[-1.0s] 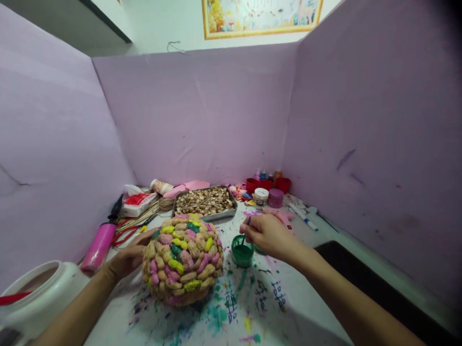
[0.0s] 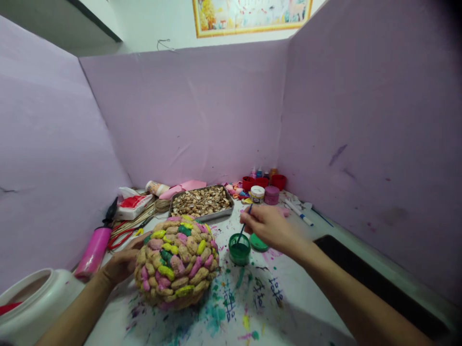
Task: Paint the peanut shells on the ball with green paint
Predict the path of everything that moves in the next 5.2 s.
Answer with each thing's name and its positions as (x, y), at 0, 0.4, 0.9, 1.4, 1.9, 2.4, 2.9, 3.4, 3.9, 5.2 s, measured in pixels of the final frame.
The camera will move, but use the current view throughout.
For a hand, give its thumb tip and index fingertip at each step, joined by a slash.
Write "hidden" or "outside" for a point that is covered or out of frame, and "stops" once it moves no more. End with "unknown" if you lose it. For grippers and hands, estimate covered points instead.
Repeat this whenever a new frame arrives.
left hand: (140, 254)/(155, 239) (142, 254)/(162, 230) (141, 254)/(161, 232) (143, 253)/(157, 239) (143, 254)/(158, 235) (142, 255)/(157, 232) unknown
right hand: (242, 215)/(246, 231) (244, 201)/(244, 217) (239, 204)/(239, 218) (239, 208)/(238, 225) (238, 210)/(237, 227) (239, 211)/(236, 227) (243, 207)/(241, 224) (240, 210)/(238, 227) (242, 205)/(241, 223) (240, 210)/(239, 231)

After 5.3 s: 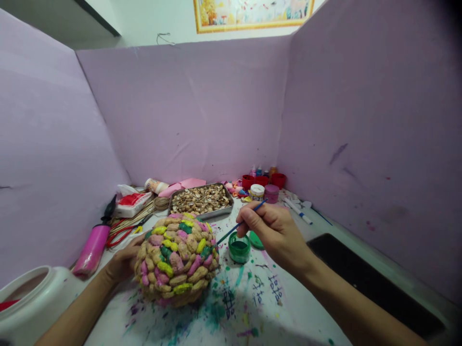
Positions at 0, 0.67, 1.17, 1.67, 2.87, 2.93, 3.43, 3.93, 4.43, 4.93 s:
thin blue paintbrush: (240, 223) (240, 221) (242, 229) (250, 213) (242, 222) (242, 222) (238, 227) (237, 226) (241, 222) (242, 222)
left hand: (142, 254)/(156, 233) (141, 253)/(155, 233) (142, 252)/(157, 233) (145, 251)/(159, 234) (145, 253)/(164, 231) (145, 253)/(164, 231) (146, 251)/(159, 234) (143, 254)/(159, 233) (144, 253)/(153, 244) (145, 252)/(156, 241)
right hand: (242, 209)/(239, 229) (241, 208)/(240, 227) (241, 220)/(245, 233) (255, 192)/(254, 208) (245, 209)/(241, 228) (245, 209)/(240, 228) (242, 214)/(235, 233) (243, 210)/(237, 229) (245, 208)/(240, 226) (244, 207)/(240, 224)

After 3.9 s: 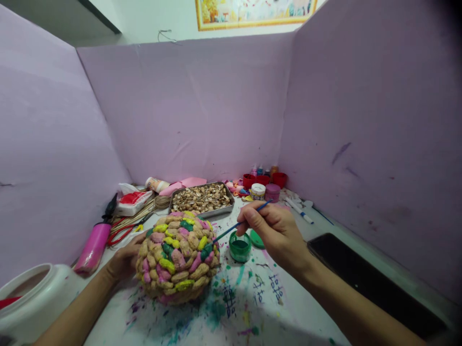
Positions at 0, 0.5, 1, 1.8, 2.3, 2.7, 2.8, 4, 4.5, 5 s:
ball covered in painted peanut shells: (178, 258) (177, 257) (177, 257) hidden hidden hidden (171, 275) (177, 261) stops
thin blue paintbrush: (239, 224) (244, 220) (244, 220) (255, 224) (242, 241) (239, 246) (240, 240) (244, 223) (242, 225) (251, 217)
left hand: (144, 252)/(160, 231) (145, 251)/(154, 242) (146, 250)/(157, 239) unknown
right hand: (244, 209)/(239, 227) (247, 207)/(242, 224) (246, 205)/(241, 223) (256, 201)/(255, 222) (237, 231)/(238, 251) (236, 233)/(238, 256) (236, 231)/(239, 255) (249, 206)/(246, 225) (242, 213)/(240, 234) (255, 203)/(251, 220)

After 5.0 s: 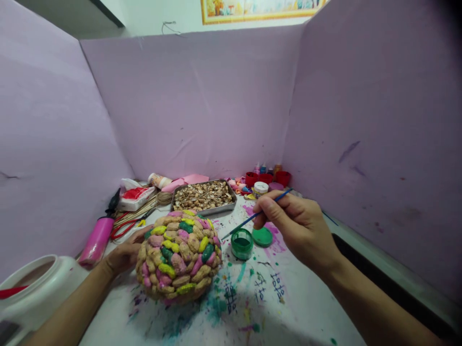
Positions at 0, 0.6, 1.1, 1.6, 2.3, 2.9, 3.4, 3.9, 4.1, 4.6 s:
ball covered in painted peanut shells: (178, 257) (178, 258) (178, 255) (176, 250) (178, 245) (180, 244) (182, 245) (181, 244) (186, 240) (184, 239)
thin blue paintbrush: (256, 214) (246, 222) (255, 212) (245, 225) (258, 233) stops
right hand: (259, 200)/(254, 217) (246, 210)/(244, 230) (254, 198)/(256, 216) (242, 223)/(244, 235) (270, 225)/(270, 211) (226, 256)/(222, 219) (222, 264)/(220, 225) (216, 265)/(218, 228) (219, 258)/(222, 223) (224, 250)/(224, 219)

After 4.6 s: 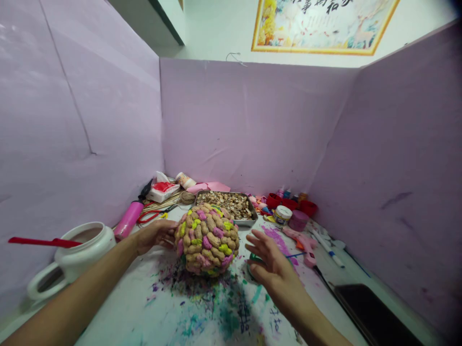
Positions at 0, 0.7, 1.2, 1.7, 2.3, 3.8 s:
ball covered in painted peanut shells: (207, 240) (212, 238) (217, 241) (218, 243) (219, 247) (219, 248)
thin blue paintbrush: (290, 256) (282, 258) (276, 257) (277, 259) stops
left hand: (180, 225)/(180, 236) (191, 221)/(185, 233) (198, 223)/(191, 233) (199, 227)/(190, 236) stops
right hand: (253, 263)/(253, 232) (279, 245)/(283, 239) (276, 249)/(270, 262) (279, 251)/(275, 269) (275, 254)/(272, 273) (281, 250)/(273, 264)

